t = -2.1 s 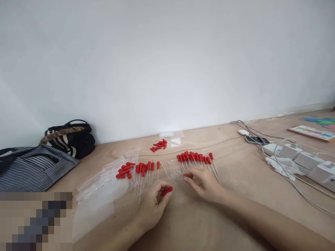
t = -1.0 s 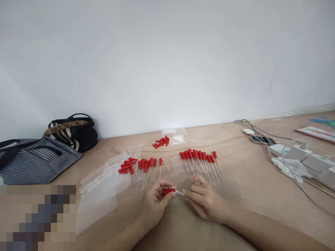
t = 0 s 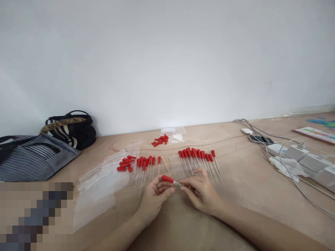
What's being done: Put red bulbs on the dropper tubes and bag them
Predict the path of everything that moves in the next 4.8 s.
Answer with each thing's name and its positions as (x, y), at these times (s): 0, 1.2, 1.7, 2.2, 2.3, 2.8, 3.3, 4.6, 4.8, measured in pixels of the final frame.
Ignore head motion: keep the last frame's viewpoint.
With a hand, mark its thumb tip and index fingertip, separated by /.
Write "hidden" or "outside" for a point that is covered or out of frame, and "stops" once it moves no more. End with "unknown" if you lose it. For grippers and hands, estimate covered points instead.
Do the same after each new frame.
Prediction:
red rubber bulb: hidden hidden (131, 167) (167, 185) (168, 188) (167, 186) (168, 185) (171, 191) (172, 190)
clear dropper tube: (166, 165) hidden (181, 167) (186, 176) (185, 179) (181, 186) (181, 188) (184, 190) (184, 190)
left hand: (175, 190)/(171, 181) (133, 159)/(130, 160) (132, 168)/(133, 171) (170, 186)/(164, 184) (172, 192)/(165, 191) (173, 187)/(168, 185) (174, 187)/(171, 179) (175, 193)/(179, 191) (175, 193)/(179, 191)
right hand: (184, 189)/(180, 187) (164, 163)/(164, 165) (188, 170)/(185, 173) (192, 181)/(188, 181) (190, 182)/(188, 185) (186, 189)/(183, 192) (186, 192)/(184, 196) (189, 192)/(183, 192) (189, 192)/(183, 192)

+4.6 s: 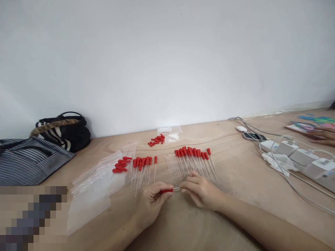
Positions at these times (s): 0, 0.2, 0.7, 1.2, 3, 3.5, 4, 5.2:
red rubber bulb: (166, 190) (167, 189) (165, 180) (153, 158) stops
clear dropper tube: (179, 189) (179, 189) (177, 185) (153, 174) stops
red rubber bulb: hidden hidden hidden hidden hidden (119, 169) (155, 173) (163, 186)
clear dropper tube: hidden hidden hidden hidden (169, 154) (177, 166) (181, 171) (177, 187)
left hand: (171, 193)/(175, 191) (171, 192)/(175, 191) (172, 187)/(169, 181) (154, 163)/(154, 161) (120, 170)/(122, 169) (121, 170)/(121, 171) (156, 176)/(157, 177) (170, 187)/(170, 182)
right hand: (185, 191)/(179, 191) (185, 190)/(179, 191) (180, 188)/(176, 192) (182, 185)/(178, 188) (169, 157)/(171, 161) (183, 169)/(183, 173) (188, 176)/(182, 174) (184, 190)/(182, 194)

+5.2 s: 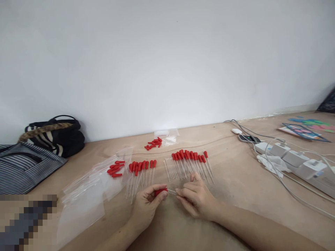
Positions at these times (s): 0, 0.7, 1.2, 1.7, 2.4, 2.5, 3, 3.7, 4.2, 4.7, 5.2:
red rubber bulb: (161, 191) (162, 200) (164, 196) (164, 199) (145, 164) (138, 163) (147, 161) hidden hidden hidden hidden
clear dropper tube: (174, 192) (176, 196) (176, 193) (177, 196) (150, 183) (137, 185) (147, 179) hidden hidden hidden hidden
red rubber bulb: hidden hidden hidden hidden hidden hidden hidden hidden hidden (148, 181) (167, 184)
clear dropper tube: hidden hidden hidden hidden hidden hidden hidden hidden hidden (168, 166) (178, 180)
left hand: (167, 193)/(168, 187) (170, 200)/(174, 199) (169, 200)/(171, 195) (171, 202)/(172, 205) (154, 172)/(151, 169) (146, 168)/(144, 167) (150, 166)/(149, 168) (107, 176)/(107, 176) (119, 175)/(120, 175) (147, 183)/(149, 183) (170, 187)/(170, 185)
right hand: (182, 196)/(180, 200) (182, 197)/(178, 196) (181, 194)/(177, 195) (181, 197)/(178, 199) (175, 191)/(174, 191) (179, 184)/(177, 189) (181, 184)/(180, 189) (165, 170)/(166, 170) (165, 170)/(164, 171) (175, 168)/(171, 168) (185, 182)/(180, 182)

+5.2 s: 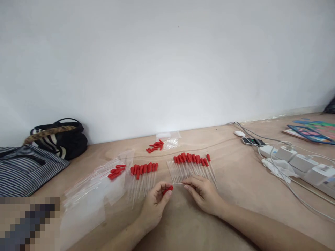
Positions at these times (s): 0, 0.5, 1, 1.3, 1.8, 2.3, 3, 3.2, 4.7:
red rubber bulb: (169, 188) (167, 187) (167, 191) (168, 192) (169, 196) (169, 195) (147, 165) hidden hidden
clear dropper tube: (180, 184) (179, 189) (179, 192) (180, 194) (181, 194) (181, 192) (146, 188) (144, 187) hidden
left hand: (173, 192)/(172, 189) (173, 190)/(171, 188) (174, 193)/(171, 189) (175, 195)/(173, 190) (177, 198)/(175, 194) (177, 199)/(176, 193) (156, 172)/(154, 169) (149, 172)/(148, 168) (122, 173)/(122, 174)
right hand: (187, 187)/(182, 187) (184, 194)/(180, 194) (186, 197)/(184, 203) (188, 197)/(183, 200) (192, 193)/(183, 194) (188, 192)/(182, 193) (182, 191)/(178, 191) (177, 181)/(179, 184) (192, 180)/(184, 176)

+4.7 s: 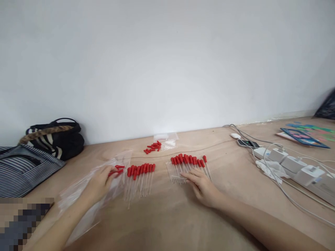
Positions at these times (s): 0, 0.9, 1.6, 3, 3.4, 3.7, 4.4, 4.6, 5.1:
red rubber bulb: (113, 172) (166, 187) (163, 189) (166, 196) (164, 188) (163, 182) (158, 170) (157, 167) (157, 167)
clear dropper tube: (180, 178) (177, 185) (176, 190) (179, 190) (177, 188) (175, 186) (156, 186) (154, 179) (154, 179)
left hand: (119, 174)/(119, 174) (170, 191)/(169, 191) (170, 189)/(168, 188) (174, 198)/(174, 198) (172, 197)/(166, 181) (169, 188)/(164, 183) (160, 170)/(160, 163) (145, 164)/(146, 164) (117, 175)/(116, 174)
right hand: (189, 181)/(181, 177) (183, 190)/(180, 192) (182, 196)/(184, 203) (185, 194)/(180, 195) (181, 191)/(177, 194) (180, 190)/(177, 195) (184, 187)/(183, 191) (179, 182)/(179, 183) (171, 171)/(170, 173)

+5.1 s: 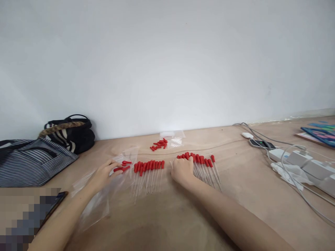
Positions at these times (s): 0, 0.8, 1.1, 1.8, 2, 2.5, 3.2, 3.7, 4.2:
red rubber bulb: hidden (164, 188) (165, 190) (165, 187) (164, 190) (166, 196) (167, 186) (165, 186) (166, 178)
clear dropper tube: hidden (184, 167) (186, 180) (177, 187) (177, 191) (179, 192) (181, 185) (178, 188) (179, 184)
left hand: (123, 170)/(123, 169) (168, 193)/(169, 190) (172, 191)/(170, 188) (172, 189)/(169, 186) (172, 191)/(170, 187) (174, 198)/(174, 194) (172, 195)/(167, 181) (170, 188)/(168, 187) (171, 188)/(165, 179)
right hand: (176, 169)/(175, 171) (189, 172)/(182, 170) (191, 180)/(188, 184) (183, 192)/(178, 192) (182, 196)/(176, 196) (186, 193)/(178, 192) (184, 185)/(180, 187) (183, 189)/(176, 190) (183, 188)/(176, 186)

